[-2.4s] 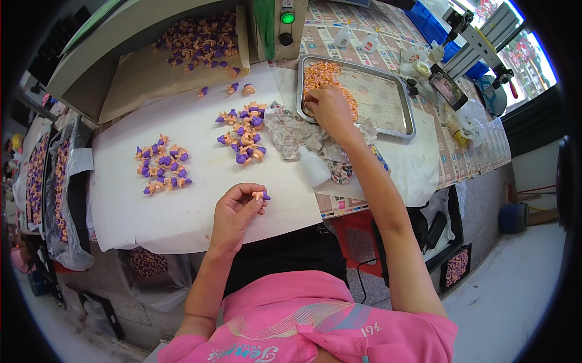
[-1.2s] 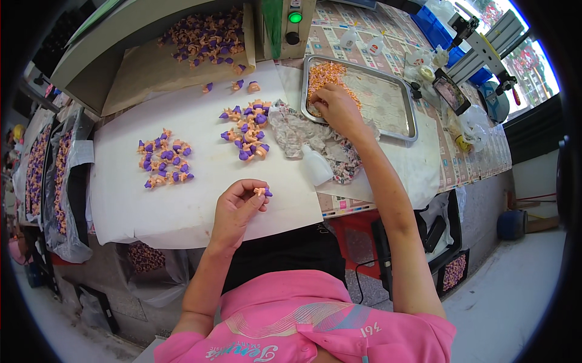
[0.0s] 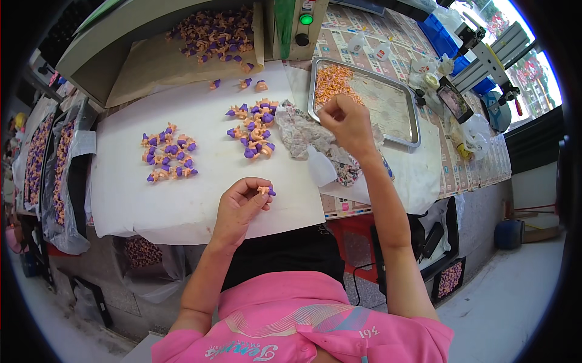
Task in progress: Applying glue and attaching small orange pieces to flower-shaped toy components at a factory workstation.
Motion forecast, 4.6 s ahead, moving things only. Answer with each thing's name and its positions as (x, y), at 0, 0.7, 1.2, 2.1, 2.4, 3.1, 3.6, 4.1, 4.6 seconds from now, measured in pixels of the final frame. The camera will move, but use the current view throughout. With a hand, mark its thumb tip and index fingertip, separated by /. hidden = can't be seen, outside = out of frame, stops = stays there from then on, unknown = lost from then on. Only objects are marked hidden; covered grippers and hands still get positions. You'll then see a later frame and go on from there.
purple and peach toy figure: (266, 191) (256, 196) (259, 198) (269, 200) (268, 201) (268, 205) (268, 205) (266, 201) (228, 192)
left hand: (266, 192)/(269, 184) (254, 198)/(258, 188) (261, 200)/(263, 190) (270, 203)/(274, 195) (270, 208)/(273, 196) (266, 209)/(270, 200) (266, 210)/(271, 200) (265, 204)/(268, 195) (228, 190)/(231, 185)
right hand: (323, 115)/(328, 115) (266, 202)/(267, 191) (270, 203)/(276, 195) (276, 205)/(284, 196) (276, 205)/(286, 200) (276, 209)/(287, 208) (276, 208)/(284, 201) (276, 205)/(281, 195) (319, 170)/(325, 165)

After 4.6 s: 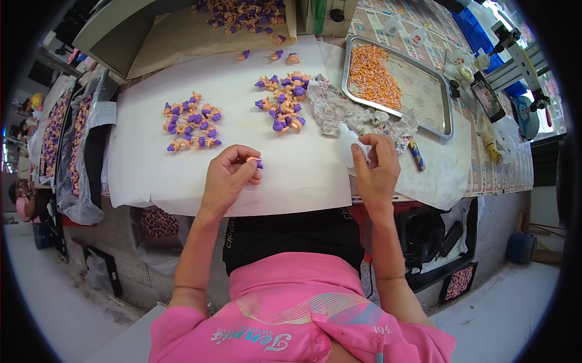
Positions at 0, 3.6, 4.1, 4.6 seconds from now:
white plastic glue bottle: (353, 148) (356, 161) (351, 146) (353, 150)
purple and peach toy figure: (256, 163) (312, 163) (322, 158) (327, 162)
left hand: (256, 161)/(260, 157) (314, 166)/(310, 158) (325, 161)/(320, 153) (329, 167)/(324, 158)
right hand: (357, 148)/(364, 142) (360, 161)/(376, 153) (384, 129)/(393, 124) (380, 79)/(382, 79)

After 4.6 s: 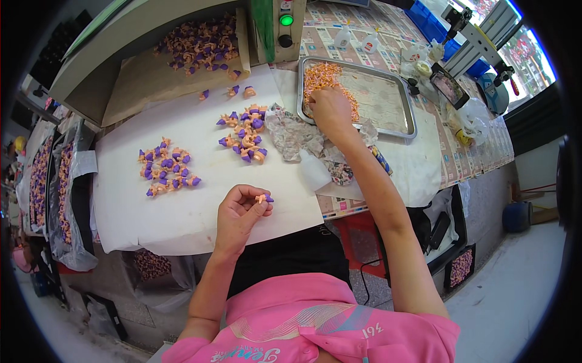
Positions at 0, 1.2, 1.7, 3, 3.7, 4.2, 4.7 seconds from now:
white plastic glue bottle: (314, 171) (314, 171) (314, 171) (314, 171) (308, 168) (320, 170) (320, 204)
purple and peach toy figure: (265, 199) (256, 205) (256, 208) (244, 206) hidden hidden (200, 170)
purple and peach toy figure: (226, 141) (226, 141) (226, 141) (226, 141) (226, 141) (219, 154) (263, 198)
left hand: (267, 202)/(262, 195) (251, 209)/(250, 199) (249, 213)/(248, 201) (234, 211)/(232, 207) (198, 167)/(197, 159) (217, 163)/(215, 155) (251, 207)/(249, 199)
right hand: (312, 103)/(314, 103) (257, 210)/(258, 206) (255, 211)/(256, 207) (254, 215)/(254, 212) (292, 180)/(300, 166) (304, 180)/(312, 161) (288, 220)/(300, 199)

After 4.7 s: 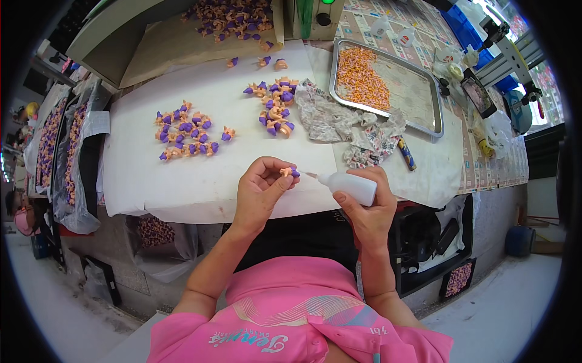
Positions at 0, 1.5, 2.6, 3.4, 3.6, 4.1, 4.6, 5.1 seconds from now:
white plastic glue bottle: (351, 187) (345, 192) (340, 148) stops
purple and peach toy figure: (290, 172) (292, 175) (310, 170) (300, 170) (304, 173) (304, 175) (288, 179) (286, 177)
tiny orange plastic piece: hidden hidden hidden hidden hidden (384, 83) (320, 146) (296, 176)
left hand: (291, 175)/(288, 166) (295, 178)/(292, 169) (313, 173)/(309, 164) (305, 173)/(301, 163) (307, 176)/(303, 167) (306, 179)/(303, 169) (290, 182)/(288, 172) (287, 181)/(285, 172)
right hand: (334, 193)/(349, 172) (328, 197)/(342, 179) (373, 87)/(373, 83) (369, 85)/(369, 83) (385, 78)/(385, 76) (389, 79)/(387, 74) (328, 146)/(322, 139) (300, 177)/(297, 167)

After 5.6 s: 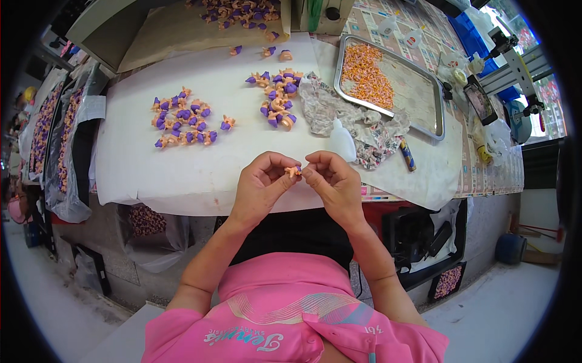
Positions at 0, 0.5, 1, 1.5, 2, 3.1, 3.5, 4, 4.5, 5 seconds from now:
white plastic glue bottle: (342, 142) (342, 142) (342, 142) (342, 142) (342, 142) (356, 135) (346, 157) (346, 184) stops
purple and peach toy figure: (294, 171) (296, 175) (296, 178) (293, 178) (261, 154) hidden hidden (218, 143) stops
purple and peach toy figure: (266, 109) (266, 109) (266, 109) (266, 109) (266, 109) (266, 109) (263, 112) (289, 165) stops
left hand: (297, 174)/(295, 164) (296, 181)/(294, 169) (296, 185)/(291, 176) (295, 183)/(291, 174) (262, 159)/(261, 154) (277, 107)/(284, 91) (286, 112)/(290, 99) (307, 172)/(302, 159) stops
right hand: (305, 174)/(308, 159) (305, 175)/(310, 168) (302, 182)/(312, 177) (302, 178)/(307, 165) (318, 175)/(319, 167) (373, 143)/(384, 126) (366, 159)/(378, 138) (348, 193)/(366, 174) (341, 191)/(358, 172) (344, 190)/(359, 173)

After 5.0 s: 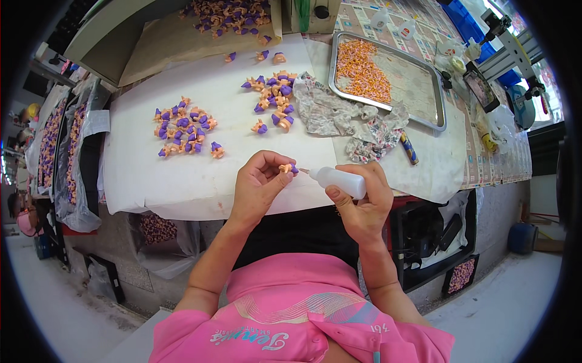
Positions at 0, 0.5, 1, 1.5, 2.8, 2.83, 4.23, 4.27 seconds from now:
white plastic glue bottle: (341, 182) (353, 169) (341, 135) stops
purple and peach toy figure: (289, 169) (290, 168) (291, 167) (292, 168) (286, 171) (287, 171) (293, 180) (293, 180)
left hand: (293, 173)/(289, 162) (297, 173)/(292, 161) (309, 167)/(303, 155) (308, 171)/(303, 159) (280, 180)/(276, 168) (280, 180)/(276, 169) (284, 183)/(285, 176) (284, 183)/(285, 176)
right hand: (325, 188)/(341, 170) (343, 171)/(358, 160) (353, 131)/(365, 130) (365, 75)/(366, 71) (289, 176)/(287, 168) (289, 176)/(287, 168) (291, 184)/(299, 172) (291, 184)/(299, 172)

